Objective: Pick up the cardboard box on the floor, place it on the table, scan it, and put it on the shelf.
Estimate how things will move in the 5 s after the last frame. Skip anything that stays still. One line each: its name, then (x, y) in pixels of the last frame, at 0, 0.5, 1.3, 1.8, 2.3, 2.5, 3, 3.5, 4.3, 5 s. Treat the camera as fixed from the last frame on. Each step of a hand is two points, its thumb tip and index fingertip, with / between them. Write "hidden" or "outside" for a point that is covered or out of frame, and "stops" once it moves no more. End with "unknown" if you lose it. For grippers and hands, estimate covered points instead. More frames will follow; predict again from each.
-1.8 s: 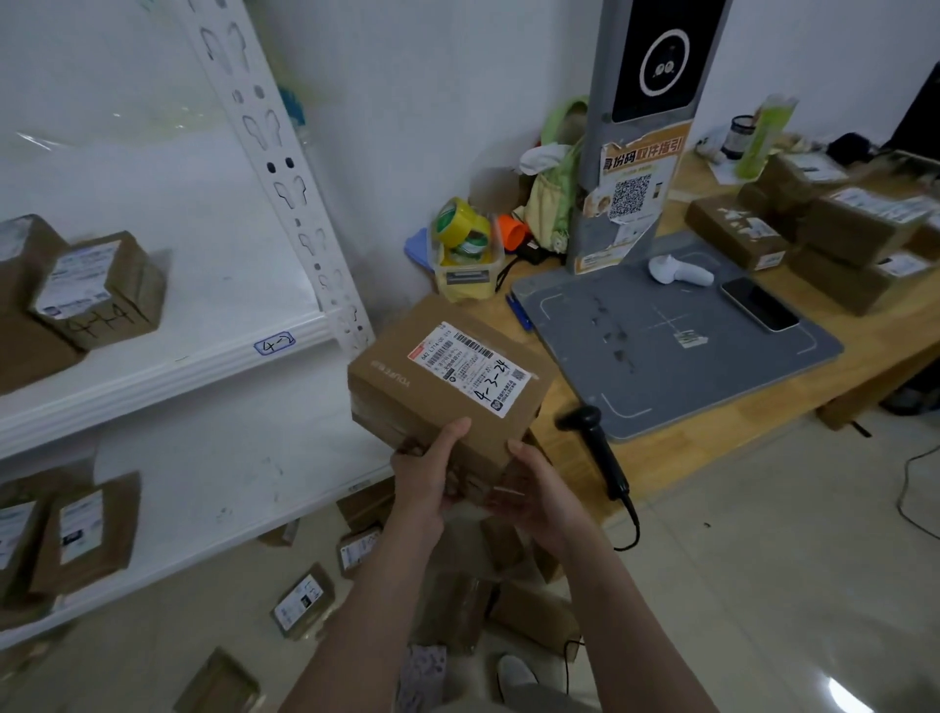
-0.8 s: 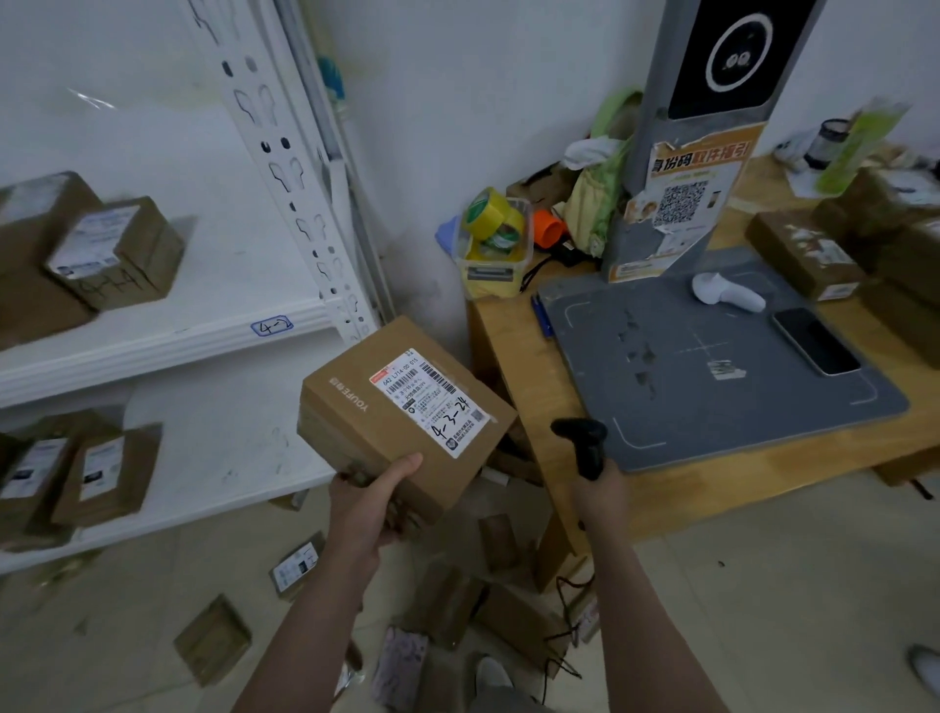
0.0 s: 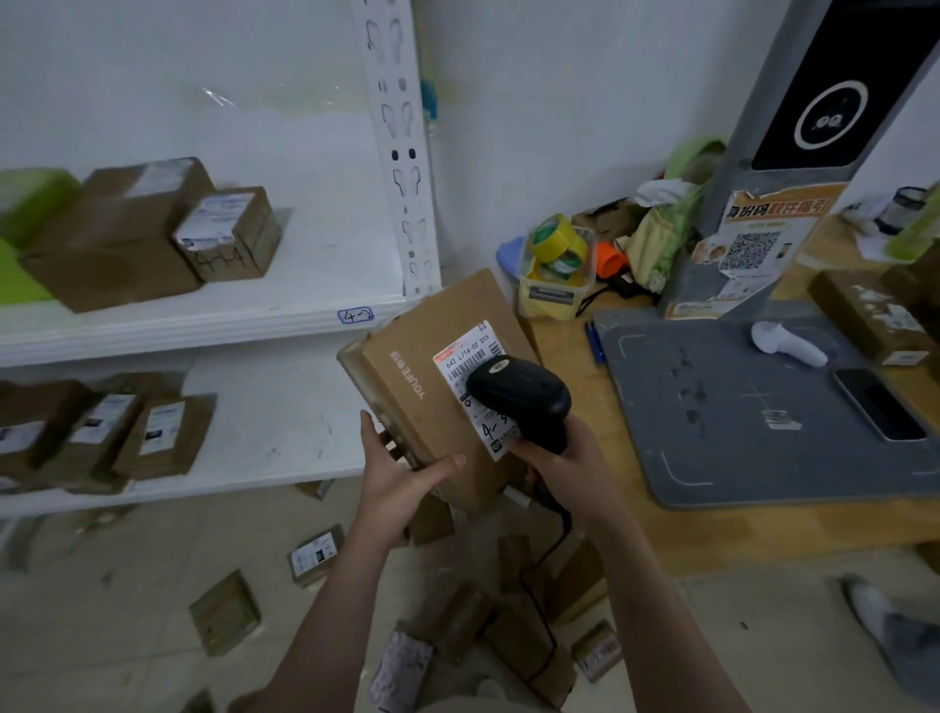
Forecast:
wide cardboard box marked 4-3-24: (438, 390) (441, 388) (452, 390) (439, 409) (441, 429) (439, 430) (412, 434) (319, 477) (236, 465) (254, 437)
black corded barcode scanner: (526, 398) (518, 403) (536, 399) (618, 446) (625, 479) (628, 480) (628, 509) stops
left hand: (461, 455)/(367, 406) (464, 461)/(369, 400) (480, 456)/(377, 392) (462, 452)/(364, 416) (472, 468)/(383, 430) (477, 468)/(393, 434) (424, 469)/(369, 450) (267, 525)/(229, 509) (99, 472)/(121, 495) (142, 482)/(135, 496)
right hand: (510, 437)/(509, 419) (502, 439)/(503, 430) (519, 433)/(518, 411) (602, 484)/(608, 464) (620, 514)/(630, 502) (619, 514)/(642, 497) (565, 453)/(597, 445) (369, 465)/(379, 446) (206, 468)/(235, 483) (221, 440)/(246, 451)

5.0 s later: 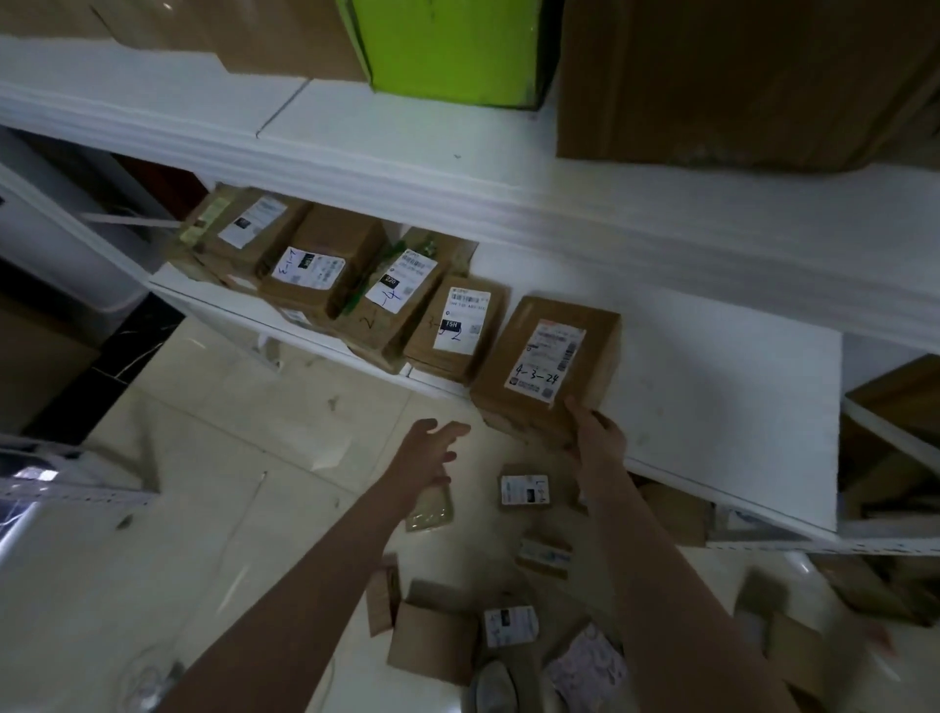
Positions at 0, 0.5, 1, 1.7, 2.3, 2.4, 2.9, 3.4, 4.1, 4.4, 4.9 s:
wide cardboard box marked 4-3-24: (546, 368) (541, 342) (530, 343) stops
long narrow cardboard box marked 4-2-11: outside outside outside outside outside outside outside (855, 707) outside outside outside
left hand: (469, 424)/(442, 422) (470, 434)/(449, 432) (526, 483)/(522, 499) (683, 629)/(657, 629) (741, 682)/(711, 668) (741, 683)/(712, 677) (722, 669)/(689, 653) (806, 683)/(765, 687) outside unknown
right hand: (560, 393)/(570, 410) (554, 375)/(576, 376) (640, 485)/(633, 485) (753, 682)/(770, 687) outside outside/(770, 711) outside outside unknown

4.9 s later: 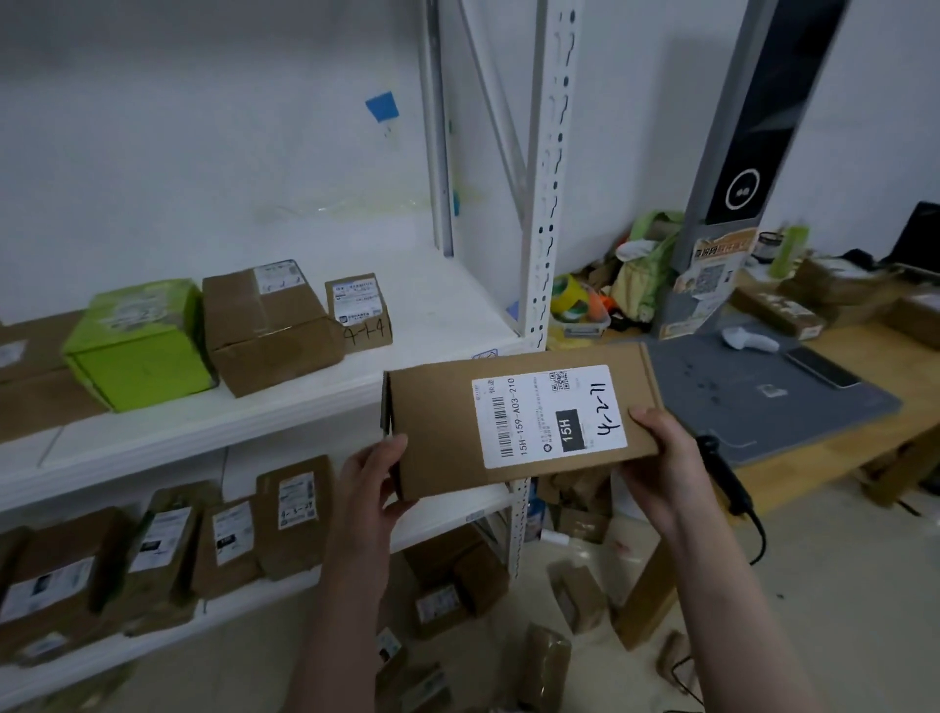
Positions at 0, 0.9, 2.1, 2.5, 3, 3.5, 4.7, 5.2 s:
long narrow cardboard box marked 4-2-11: (521, 419) (640, 311) (602, 378) (618, 383) (603, 391) (602, 387) (596, 405) (618, 408)
black corded barcode scanner: (723, 470) (723, 470) (723, 470) (702, 454) (684, 401) (658, 384) (683, 404) (698, 449)
left hand: (416, 433)/(402, 431) (556, 379)/(530, 386) (644, 410)/(581, 422) (652, 430)/(599, 425) (636, 439)/(579, 427) (647, 441)/(584, 421) (639, 453)/(574, 438) (656, 459)/(602, 441)
right hand: (622, 407)/(613, 402) (664, 323)/(654, 318) (675, 413)/(684, 422) (708, 469)/(722, 469) (676, 418)/(680, 417) (658, 411)/(667, 408) (679, 425)/(680, 410) (709, 465)/(707, 458)

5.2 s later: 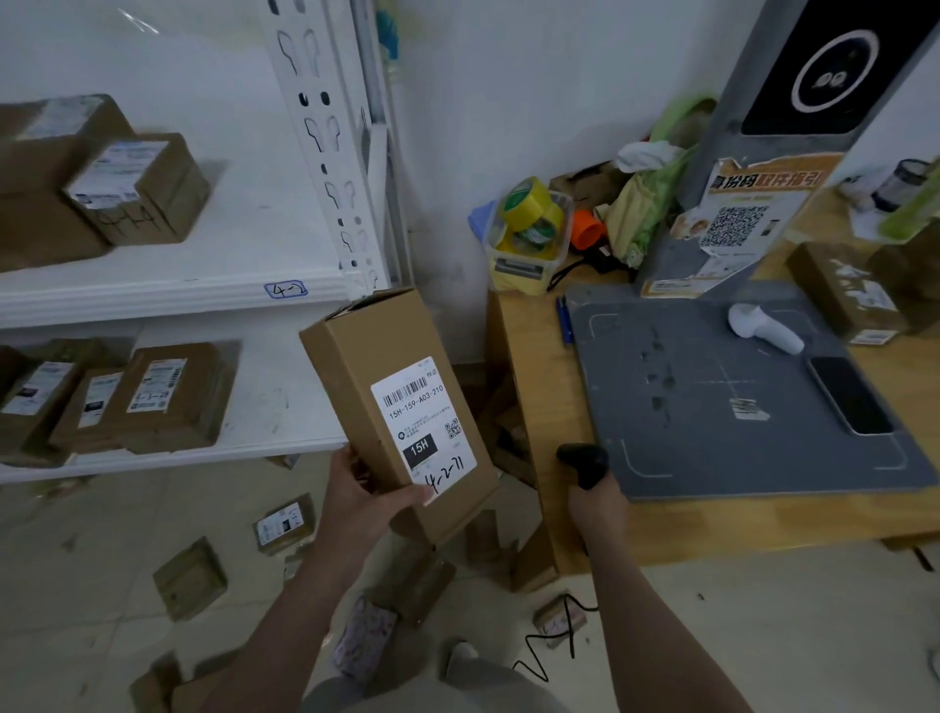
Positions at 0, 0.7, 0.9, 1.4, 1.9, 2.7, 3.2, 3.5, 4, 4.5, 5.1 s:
long narrow cardboard box marked 4-2-11: (399, 413) (339, 398) (266, 389) (150, 423) (198, 456) (267, 394) (256, 382) stops
small cardboard box marked 4-1- in blue: (483, 535) (483, 535) (483, 535) (483, 535) (483, 535) (483, 535) (483, 535) (483, 535) (483, 535) (483, 535) (464, 533)
black corded barcode scanner: (585, 463) (585, 485) stops
left hand: (430, 494)/(380, 446) (358, 465)/(310, 431) (266, 462)/(219, 429) (10, 512)/(45, 472) (86, 468)/(110, 480) (205, 422)/(212, 433) (220, 421)/(222, 423) (247, 434)/(251, 439) (347, 487)/(346, 495) (430, 507)/(431, 515) (416, 515)/(416, 523)
right hand: (578, 491)/(590, 479) (515, 433)/(560, 420) (410, 398)/(444, 380) (108, 466)/(129, 464) (131, 477)/(165, 487) (241, 412)/(268, 423) (234, 414)/(253, 404) (261, 432)/(271, 425) (395, 496)/(407, 497) (463, 536)/(496, 531) (454, 534)/(492, 541)

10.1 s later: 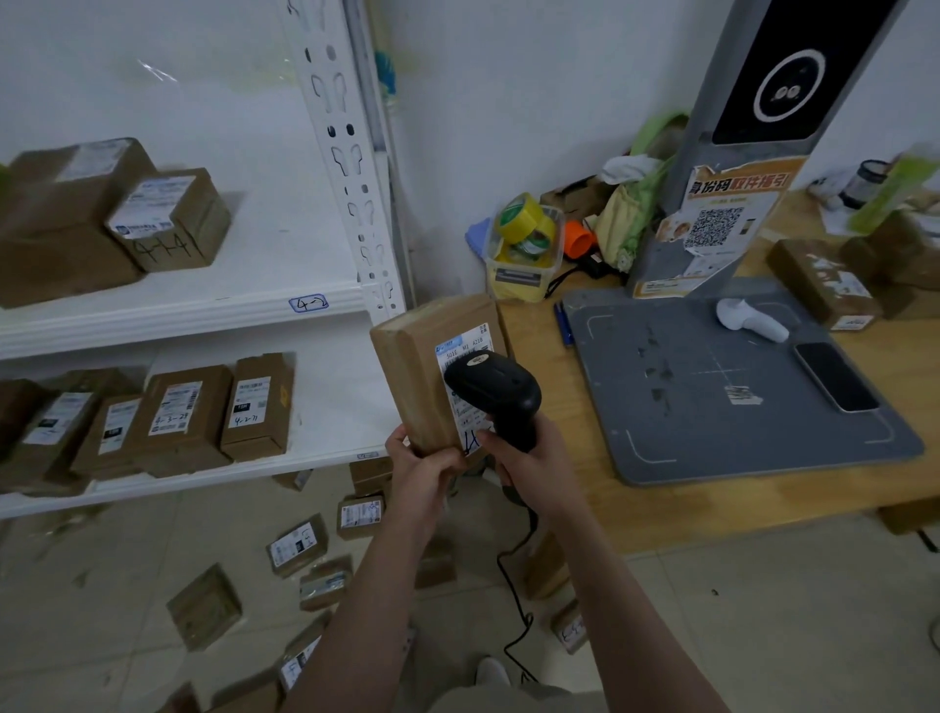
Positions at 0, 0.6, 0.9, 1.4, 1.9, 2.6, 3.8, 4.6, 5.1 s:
small cardboard box marked 4-1- in blue: (439, 375) (446, 369) (449, 370) (452, 394) (462, 400) (460, 410) (176, 521) (297, 413) (302, 400)
black corded barcode scanner: (498, 393) (508, 384) (516, 384) (594, 424) (610, 458) (592, 458) (463, 486) hidden hidden
left hand: (463, 458)/(420, 420) (469, 451)/(429, 412) (472, 448)/(432, 413) (476, 455)/(445, 435) (476, 460)/(453, 444) (473, 470)/(445, 455) (128, 590)/(149, 585) (235, 480)/(247, 486) (220, 521)/(230, 525)
right hand: (480, 433)/(486, 420) (489, 425)/(496, 417) (496, 424)/(502, 419) (573, 458)/(585, 436) (602, 496)/(604, 482) (582, 481)/(624, 475) (194, 562)/(212, 548) (296, 422)/(322, 432) (320, 423)/(339, 421)

